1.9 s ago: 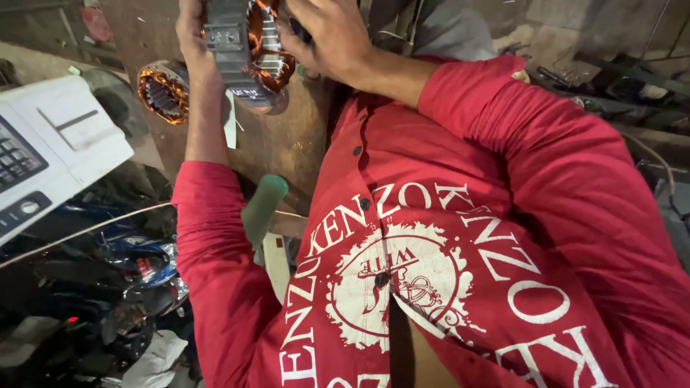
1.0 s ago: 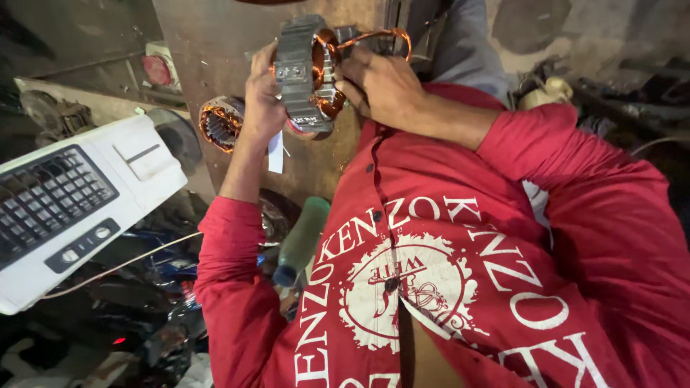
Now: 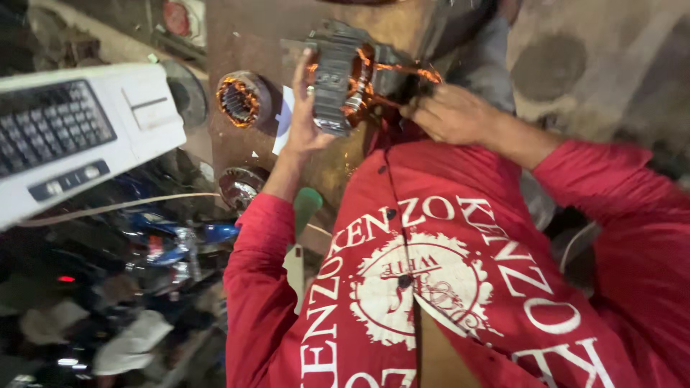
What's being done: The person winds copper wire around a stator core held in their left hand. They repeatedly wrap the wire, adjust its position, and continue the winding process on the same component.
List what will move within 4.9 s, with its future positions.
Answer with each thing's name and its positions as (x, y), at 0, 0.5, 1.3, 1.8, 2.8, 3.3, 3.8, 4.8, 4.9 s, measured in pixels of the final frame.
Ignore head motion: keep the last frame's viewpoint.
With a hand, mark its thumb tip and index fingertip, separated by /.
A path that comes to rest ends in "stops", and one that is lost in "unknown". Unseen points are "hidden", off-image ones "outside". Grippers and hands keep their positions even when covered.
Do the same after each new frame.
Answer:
grey stator core with copper windings: (340, 79) (304, 64) (304, 64) (304, 64) (299, 61) (299, 62) (299, 69) (301, 56) (298, 60)
small copper wire coil: (397, 84) (363, 60) (336, 57) (341, 68) hidden hidden hidden hidden hidden
left hand: (353, 125)/(340, 82) (375, 118)/(366, 103) (417, 77)/(402, 72) (351, 106)/(335, 88) (303, 55)/(298, 33) (294, 22)/outside (300, 54)/(296, 15) (295, 50)/(298, 19) (293, 41)/(291, 6)
right hand: (415, 123)/(403, 114) (398, 17)/(388, 11) (395, 83)/(356, 100) (374, 90)/(371, 77) (332, 59)/(319, 44) (331, 56)/(326, 38) (334, 56)/(326, 43) (338, 51)/(332, 39) (336, 49)/(340, 44)

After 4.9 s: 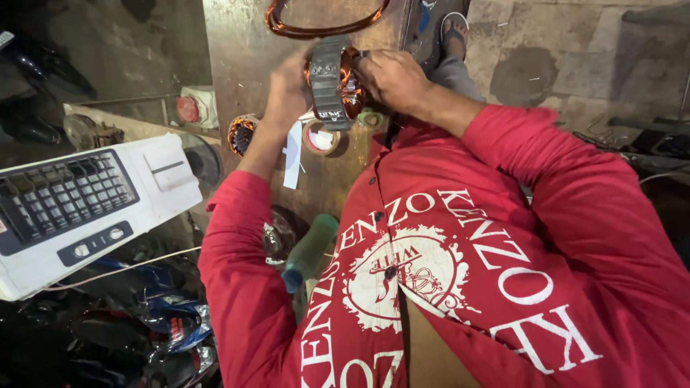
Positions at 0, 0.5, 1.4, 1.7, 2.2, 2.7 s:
small white insulation paper piece: hidden hidden hidden (322, 138) (323, 136) (355, 134)
left hand: (321, 76)/(318, 46) (299, 67)/(288, 57) (326, 141)/(312, 137) (330, 140)/(313, 134) (316, 135)/(311, 135) (361, 139)/(349, 128)
right hand: (362, 74)/(365, 67) (361, 69)/(366, 60) (404, 66)/(403, 61) (404, 56)/(405, 51) (395, 57)/(395, 52) (363, 137)/(342, 122)

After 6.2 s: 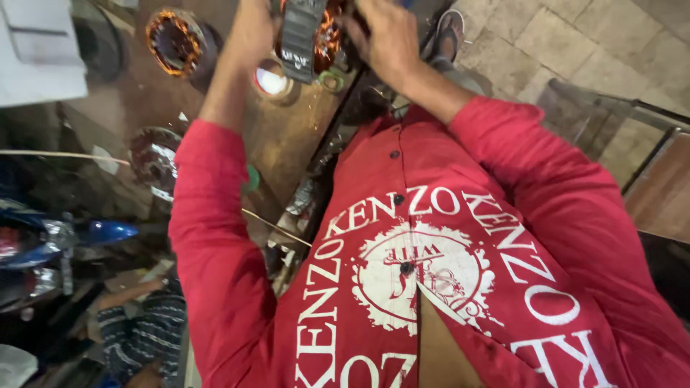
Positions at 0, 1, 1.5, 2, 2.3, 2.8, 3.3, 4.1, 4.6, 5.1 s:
grey stator core with copper windings: (306, 32) (298, 34) (294, 33) (295, 31) (310, 40) (289, 43) (271, 44) (280, 46) (278, 51) (284, 68)
right hand: (350, 20)/(360, 14) (319, 61)/(326, 48) (321, 53)/(321, 40) (329, 62)/(336, 53) (335, 63)/(336, 51) (314, 64)/(309, 50) (305, 64)/(308, 52) (309, 68)/(333, 72) (310, 66)/(324, 65) (322, 70)/(333, 78)

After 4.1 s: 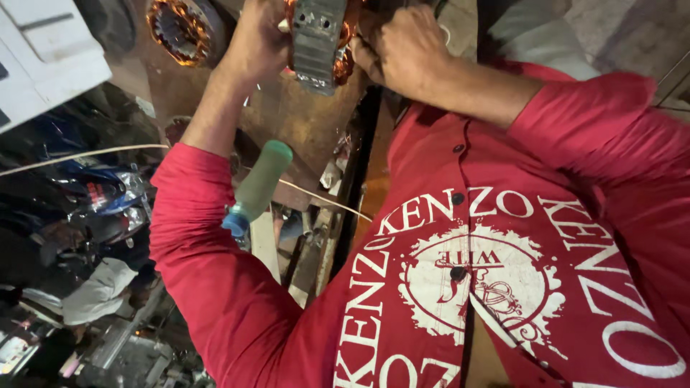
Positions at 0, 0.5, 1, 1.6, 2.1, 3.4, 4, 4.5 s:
grey stator core with copper windings: (320, 38) (317, 46) (328, 55) (330, 57) (343, 45) (338, 67) stops
left hand: (310, 37)/(314, 4) (284, 33)/(291, 19) (288, 42)/(291, 42) (327, 95)/(316, 45) (358, 72)/(331, 45) (354, 29)/(349, 19) (341, 27)/(335, 11) (367, 53)/(349, 23)
right hand: (359, 44)/(386, 44) (357, 47)/(374, 42) (370, 51)/(383, 57) (372, 55)/(380, 54) (403, 61)/(396, 45) outside outside (354, 101)/(333, 92)

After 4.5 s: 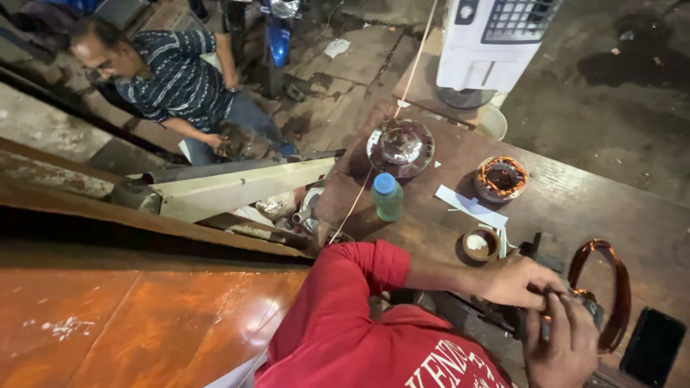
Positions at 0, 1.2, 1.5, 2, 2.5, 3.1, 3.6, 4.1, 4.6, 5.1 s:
grey stator core with copper windings: (582, 309) (555, 304) (548, 303) (554, 305) (560, 302) (539, 283) (536, 292) (542, 292) (544, 296) (561, 303)
left hand: (545, 306)/(563, 294) (500, 296)/(532, 286) (496, 294)/(523, 283) (497, 295)/(529, 286) (532, 280)/(544, 277) (521, 258)/(531, 264) (533, 271)/(539, 273) (540, 278)/(521, 269) (547, 274)/(536, 261) (545, 261)/(544, 282)
right hand: (535, 307)/(554, 300) (530, 322)/(532, 322) (518, 326)/(522, 325) (531, 318)/(533, 319) (531, 321)/(537, 319) (519, 321)/(534, 302) (531, 325)/(537, 311) (538, 311)/(557, 315) (549, 317)/(572, 322) (524, 377)/(524, 364)

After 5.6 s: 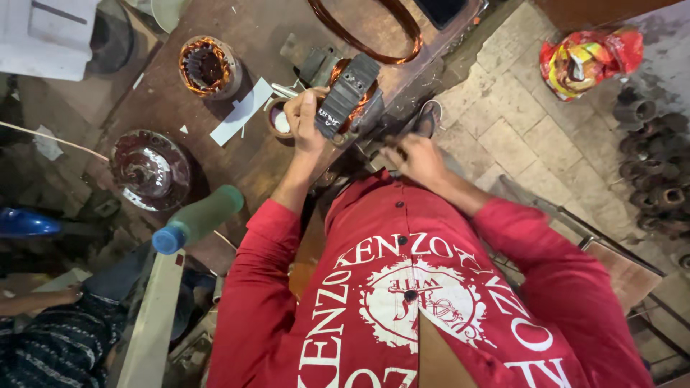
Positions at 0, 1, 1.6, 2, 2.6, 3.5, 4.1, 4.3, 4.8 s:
grey stator core with copper windings: (347, 95) (342, 91) (325, 100) (333, 102) (338, 102) (337, 109) (342, 102) (344, 102) (339, 114)
metal vise handle: hidden (353, 142) (368, 134) (378, 129) (372, 147) (396, 126) hidden hidden hidden
left hand: (308, 95)/(326, 99) (295, 91)/(321, 98) (304, 36)/(324, 77) (357, 59)/(349, 78) (365, 55)/(351, 80) (367, 54)/(344, 73) (291, 107)/(317, 104) (291, 108)/(317, 103) (279, 154)/(275, 135)
right hand: (386, 149)/(390, 136) (366, 153)/(357, 146) (366, 136)/(385, 94) (373, 139)/(385, 117) (369, 158)/(361, 147) (385, 126)/(393, 121) (348, 142)/(348, 134) (358, 137)/(357, 125) (354, 56)/(362, 46)

